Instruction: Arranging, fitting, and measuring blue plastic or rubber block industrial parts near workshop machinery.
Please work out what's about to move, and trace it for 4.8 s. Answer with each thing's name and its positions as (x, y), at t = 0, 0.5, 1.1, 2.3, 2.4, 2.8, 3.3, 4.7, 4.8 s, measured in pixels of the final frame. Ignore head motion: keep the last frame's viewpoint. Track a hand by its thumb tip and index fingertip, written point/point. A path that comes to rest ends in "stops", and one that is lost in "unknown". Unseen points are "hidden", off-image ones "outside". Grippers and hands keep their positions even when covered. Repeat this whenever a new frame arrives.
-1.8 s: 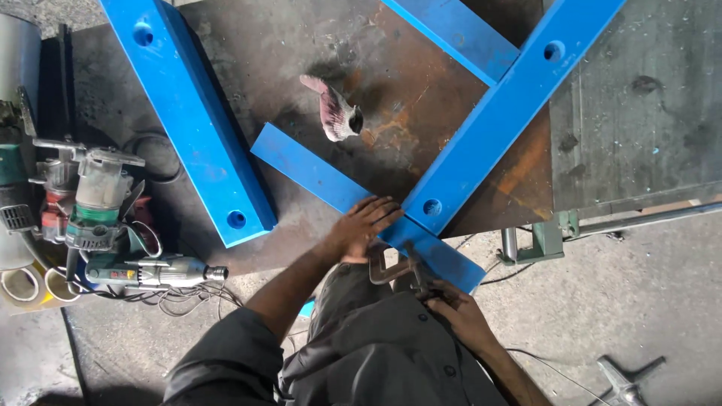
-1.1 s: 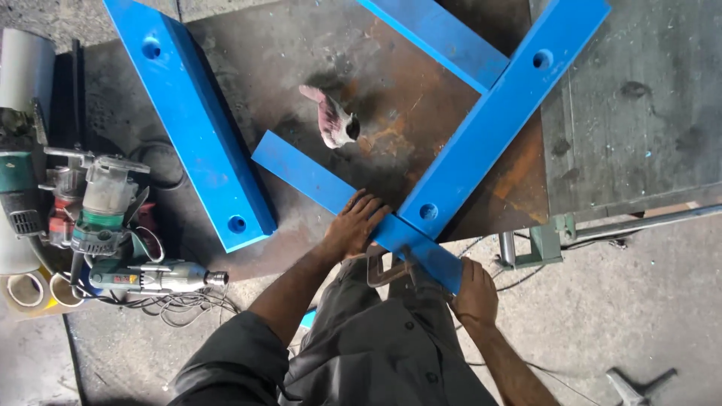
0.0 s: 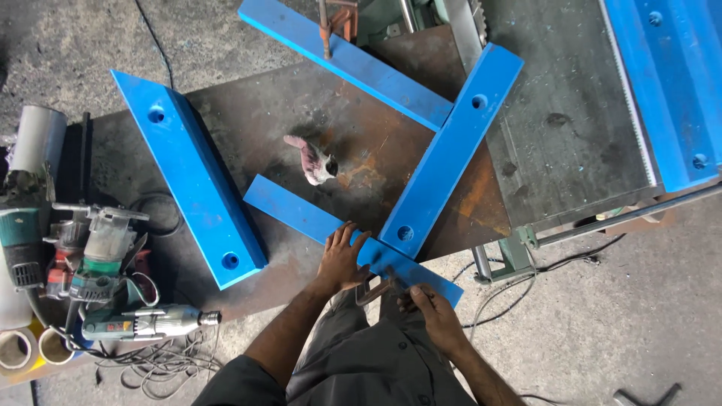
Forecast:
left hand: (366, 269)/(369, 231) (370, 266)/(369, 232) (380, 270)/(375, 235) (378, 265)/(376, 234) stops
right hand: (416, 289)/(403, 297) (415, 287)/(401, 297) (414, 286)/(404, 296) (409, 287)/(404, 288) (411, 288)/(406, 288) (421, 282)/(410, 283) stops

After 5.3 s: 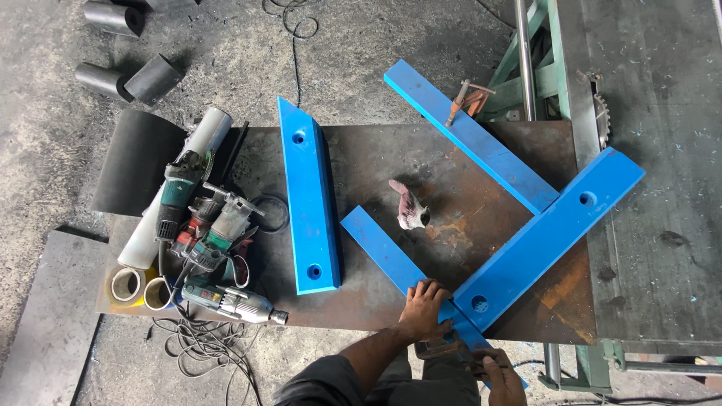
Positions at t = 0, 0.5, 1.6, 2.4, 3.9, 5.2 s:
left hand: (448, 324)/(448, 293) (448, 324)/(449, 294) (447, 322)/(448, 293) (447, 322)/(448, 294) (464, 302)/(453, 288) (482, 305)/(468, 286)
right hand: (489, 355)/(477, 355) (490, 355)/(478, 353) (490, 354)/(479, 352) (489, 353)/(477, 351) (501, 352)/(497, 356) (562, 240)/(578, 246)

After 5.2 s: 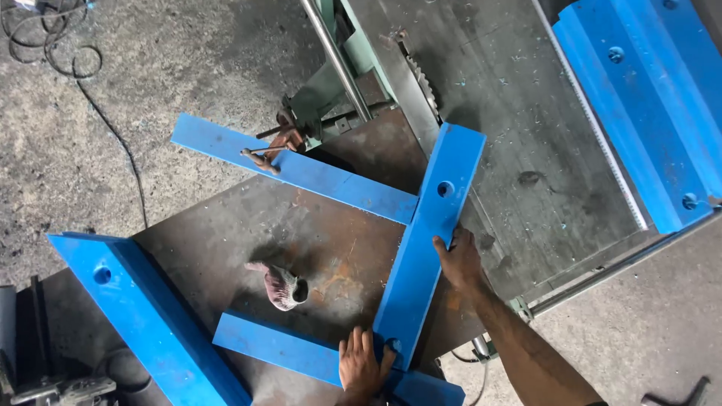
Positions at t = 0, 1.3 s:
left hand: (389, 347)/(370, 333) (391, 366)/(387, 351)
right hand: (435, 240)/(453, 233) outside

